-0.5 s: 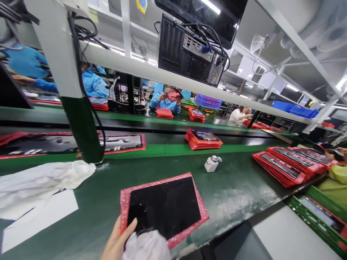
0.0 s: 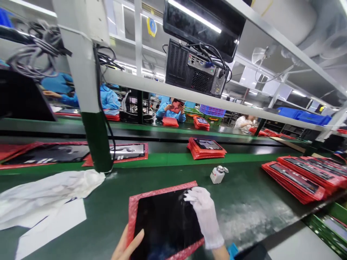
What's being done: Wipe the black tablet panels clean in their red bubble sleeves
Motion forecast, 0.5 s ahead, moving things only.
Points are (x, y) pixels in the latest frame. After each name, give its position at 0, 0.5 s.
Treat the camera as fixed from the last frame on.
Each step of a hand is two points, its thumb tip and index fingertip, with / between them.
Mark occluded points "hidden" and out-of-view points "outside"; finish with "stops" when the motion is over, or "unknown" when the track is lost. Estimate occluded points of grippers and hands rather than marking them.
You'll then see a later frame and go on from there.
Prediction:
white wiping cloth: (189, 195) (187, 185)
right hand: (194, 198)/(188, 198) (186, 188)/(182, 193)

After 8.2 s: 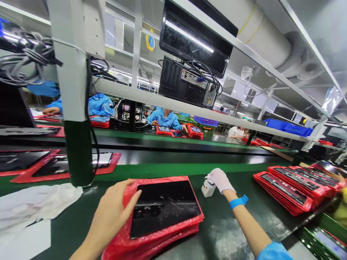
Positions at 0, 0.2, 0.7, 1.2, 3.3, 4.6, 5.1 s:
white wiping cloth: (209, 178) (162, 191) (142, 207) (142, 214) (186, 202) (144, 198) (150, 210)
black tablet panel with red bubble sleeve: (163, 207) (159, 207) (164, 207) (160, 205) (158, 215) (134, 161) (114, 166)
left hand: (142, 194)/(139, 185) (138, 193)/(127, 188) (138, 196)/(130, 193) (136, 191)/(132, 193) (139, 204)/(137, 190) (137, 158)/(131, 161) (135, 203)/(120, 215)
right hand: (211, 179)/(208, 180) (166, 191)/(161, 191) (158, 197)/(157, 202) (152, 205)/(150, 209) (176, 210)/(179, 200) (146, 196)/(146, 203) (156, 205)/(155, 211)

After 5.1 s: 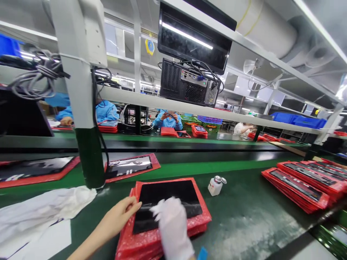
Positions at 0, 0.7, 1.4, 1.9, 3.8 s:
white wiping cloth: (158, 209) (174, 176) (179, 184) (182, 191) (153, 226)
black tablet panel with red bubble sleeve: (167, 204) (173, 200) (161, 219) (161, 218) (124, 164)
left hand: (143, 202)/(131, 214) (150, 202)/(145, 190) (149, 213)/(148, 197) (143, 217)/(141, 200) (139, 209)/(138, 216)
right hand: (164, 204)/(164, 210) (178, 177)/(176, 182) unknown

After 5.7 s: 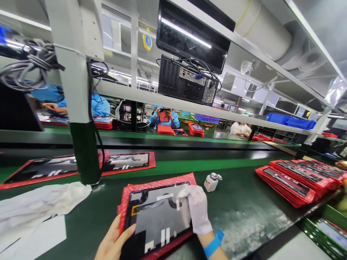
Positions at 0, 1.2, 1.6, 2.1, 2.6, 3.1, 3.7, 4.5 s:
white wiping cloth: (183, 193) (190, 202) (154, 187) (157, 208) (182, 182) (184, 172) (134, 213) (184, 215)
black tablet panel with red bubble sleeve: (157, 218) (165, 159) (160, 162) stops
black tablet panel with red bubble sleeve: hidden (160, 203) (159, 205) (163, 200) (159, 211) (161, 215) (155, 224) (154, 228)
left hand: (135, 220)/(132, 208) (154, 147)/(153, 147) (138, 198)/(128, 206) (142, 189)/(137, 195) (139, 204)/(137, 195) (135, 210)/(138, 201) (130, 220)/(130, 205) (137, 217)/(135, 200)
right hand: (188, 193)/(179, 201) (193, 201)/(186, 199) (157, 186)/(151, 191) (172, 207)/(162, 208) (186, 182)/(179, 186) (188, 174)/(178, 180) (147, 203)/(134, 212) (181, 218)/(174, 218)

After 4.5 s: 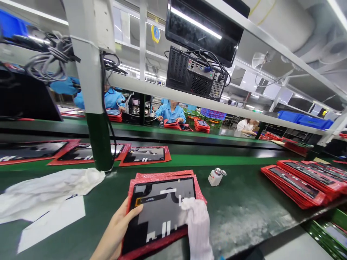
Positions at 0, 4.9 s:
white wiping cloth: (188, 204) (185, 172)
black tablet panel with red bubble sleeve: (160, 212) (174, 200)
left hand: (145, 201)/(143, 186) (161, 185)/(159, 176)
right hand: (185, 207)/(179, 206) (190, 172)/(182, 176)

